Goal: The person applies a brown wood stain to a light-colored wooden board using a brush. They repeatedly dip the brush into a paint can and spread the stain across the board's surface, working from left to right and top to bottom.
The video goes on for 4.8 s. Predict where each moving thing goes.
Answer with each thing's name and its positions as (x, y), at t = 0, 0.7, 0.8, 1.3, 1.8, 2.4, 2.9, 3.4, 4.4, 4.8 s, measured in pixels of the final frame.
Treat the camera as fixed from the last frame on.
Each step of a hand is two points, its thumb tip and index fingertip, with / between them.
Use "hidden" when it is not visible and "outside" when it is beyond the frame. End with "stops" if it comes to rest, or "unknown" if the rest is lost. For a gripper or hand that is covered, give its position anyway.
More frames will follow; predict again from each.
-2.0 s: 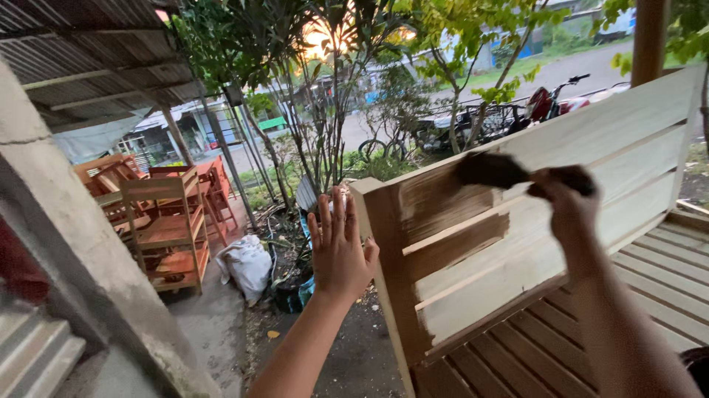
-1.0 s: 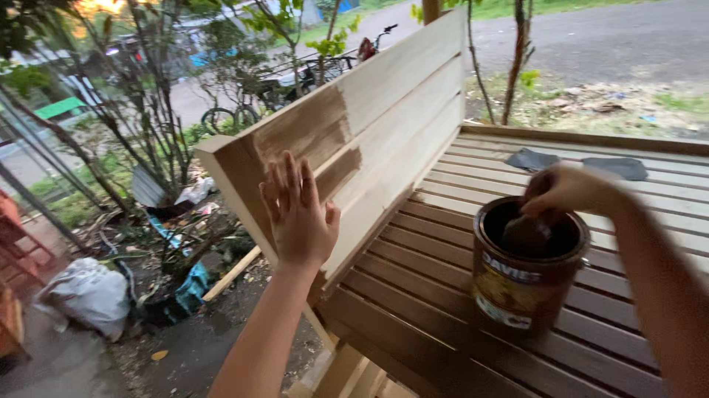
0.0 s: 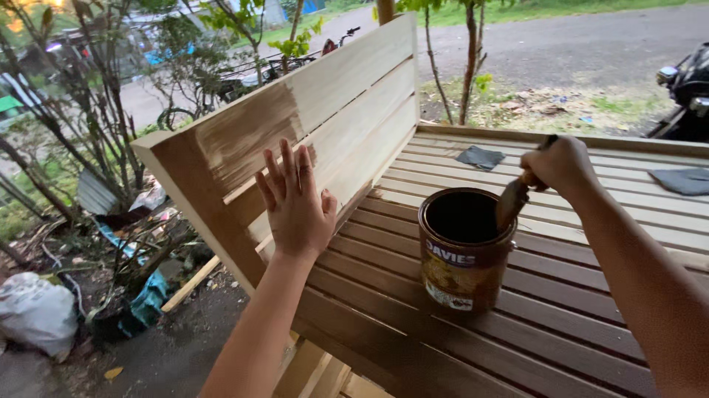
wide paintbrush: (522, 186) (520, 218) (512, 198) (316, 209) (339, 163) (275, 230) (288, 204) (354, 151) (331, 198) (330, 185)
left hand: (322, 190)/(297, 147) (323, 199)/(300, 157) (312, 202)/(288, 161) (239, 230)/(209, 192) (198, 236)/(167, 197) (208, 238)/(179, 198) (209, 233)/(183, 195) (203, 230)/(177, 191) (212, 235)/(190, 197) (208, 236)/(185, 197)
right hand: (519, 158)/(530, 166) (534, 214)/(521, 209) (517, 188)/(512, 184) (328, 210)/(329, 205) (348, 161)/(351, 157) (281, 239)/(284, 233) (302, 201)/(301, 198) (353, 149)/(358, 145) (339, 199)/(342, 198) (337, 191)/(339, 186)

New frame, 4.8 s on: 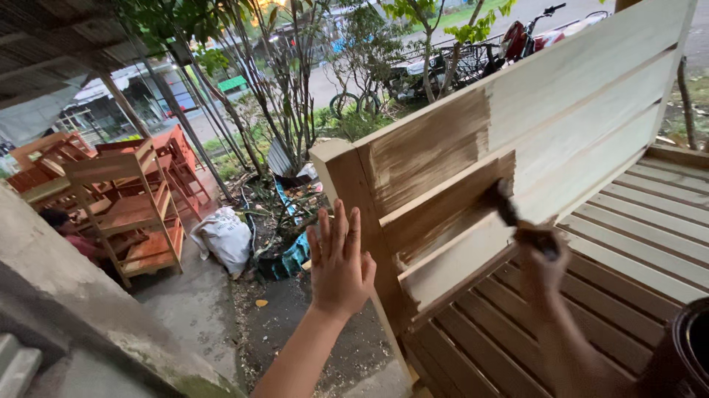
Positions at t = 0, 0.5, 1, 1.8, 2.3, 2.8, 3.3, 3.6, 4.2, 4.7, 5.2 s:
wide paintbrush: (514, 218) (450, 286) (481, 246) (466, 263) (493, 231) (453, 283) (526, 227) (569, 203) (437, 295) (477, 166) (451, 204)
left hand: (364, 251)/(352, 208) (370, 248)/(356, 205) (367, 249)/(358, 205) (378, 245)/(370, 203) (371, 247)/(361, 205) (377, 247)/(368, 207) (374, 246)/(367, 205) (378, 239)/(373, 199) (394, 243)/(385, 201) (353, 236)/(337, 193) (363, 224)/(349, 181)
right hand: (521, 228)/(526, 222) (464, 303)/(464, 296) (497, 247)/(499, 242) (470, 275)/(471, 264) (489, 234)/(495, 234) (467, 291)/(466, 284) (536, 221)/(538, 227) (568, 197)/(579, 196) (440, 307)/(442, 300) (472, 172)/(476, 171) (471, 214)/(475, 208)

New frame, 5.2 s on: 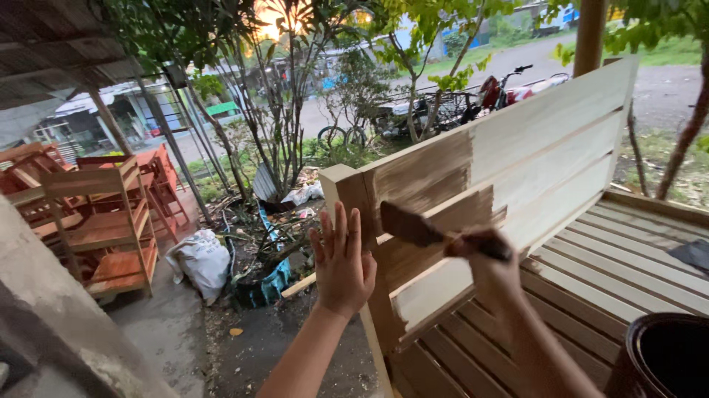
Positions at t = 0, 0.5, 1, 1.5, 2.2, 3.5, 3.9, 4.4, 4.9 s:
wide paintbrush: (441, 235) (529, 185) (395, 252) (405, 225) (417, 256) outside outside outside (523, 206)
left hand: (362, 249)/(352, 210) (351, 245)/(343, 206) (355, 241)/(343, 202) (353, 238)/(339, 199) (352, 242)/(339, 204) (419, 284)/(410, 235) (452, 287)/(447, 235) (451, 277)/(446, 230) (391, 246)/(386, 203)
right hand: (458, 245)/(462, 240) (541, 181)/(551, 180) (393, 278)/(393, 272) (409, 255)/(407, 261) (425, 285)/(423, 280) (707, 306)/(704, 319) outside outside (577, 201)/(558, 205)

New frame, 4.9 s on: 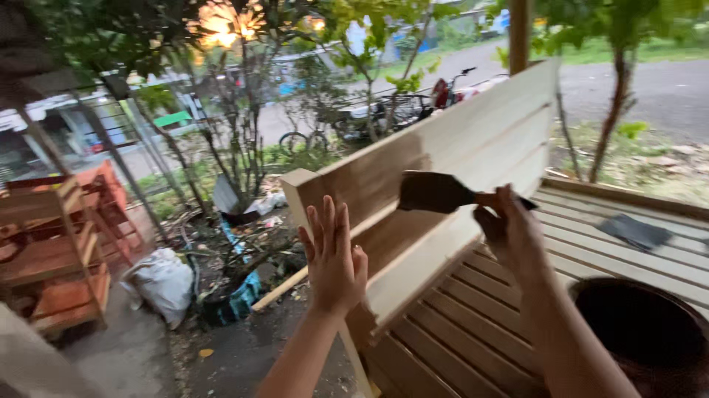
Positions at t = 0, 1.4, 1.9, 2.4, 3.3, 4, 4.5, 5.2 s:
wide paintbrush: (465, 197) (409, 214) (436, 168) (425, 176) (441, 155) (413, 192) (456, 170) (391, 227)
left hand: (351, 243)/(342, 204) (313, 239)/(299, 199) (304, 237)/(290, 200) (314, 230)/(300, 192) (320, 215)/(308, 178) (321, 217)/(309, 178) (321, 219)/(311, 180) (318, 221)/(304, 183)
right hand: (508, 189)/(493, 194) (413, 225)/(419, 220) (455, 158)/(457, 156) (444, 166)/(448, 165) (448, 166)/(451, 159) (432, 188)/(436, 186) (473, 175)/(470, 166) (413, 229)/(414, 227)

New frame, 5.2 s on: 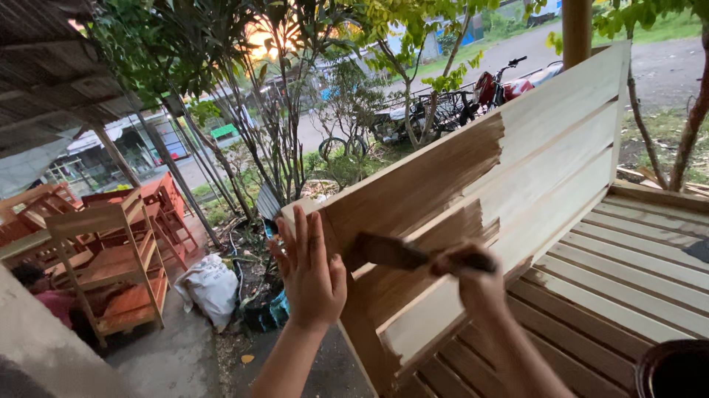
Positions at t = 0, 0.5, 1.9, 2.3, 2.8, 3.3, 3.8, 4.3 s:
wide paintbrush: (421, 258) (553, 191) (479, 224) (390, 265) (389, 232) (398, 356) (406, 372) (400, 234)
left hand: (331, 256)/(312, 214) (332, 256)/(316, 215) (301, 276)/(282, 234) (303, 271)/(284, 231) (296, 273)/(276, 231) (305, 294)/(281, 254) (307, 315)/(282, 277) (303, 293)/(281, 253)
right hand: (448, 261)/(450, 258) (560, 188)/(572, 184) (493, 220)/(500, 218) (407, 259)/(413, 250) (403, 266)/(406, 264) (420, 397)/(406, 388) (417, 391)/(402, 385) (415, 240)/(414, 234)

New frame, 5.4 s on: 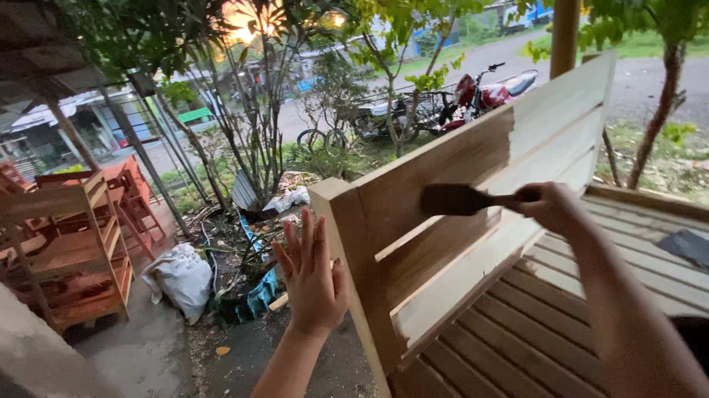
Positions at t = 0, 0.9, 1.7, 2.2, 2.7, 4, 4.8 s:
wide paintbrush: (483, 200) (445, 233) (547, 150) (423, 220) (468, 177) (489, 152) (541, 133)
left hand: (335, 258)/(319, 218) (363, 224)/(349, 185) (357, 224)/(340, 186) (352, 201)/(341, 158) (348, 199)/(328, 157) stops
right hand: (502, 203)/(510, 199) (464, 250)/(474, 258) (548, 153)/(563, 161) (449, 233)/(460, 242) (488, 173)/(491, 175) (501, 152)/(509, 157) (543, 134)/(561, 142)

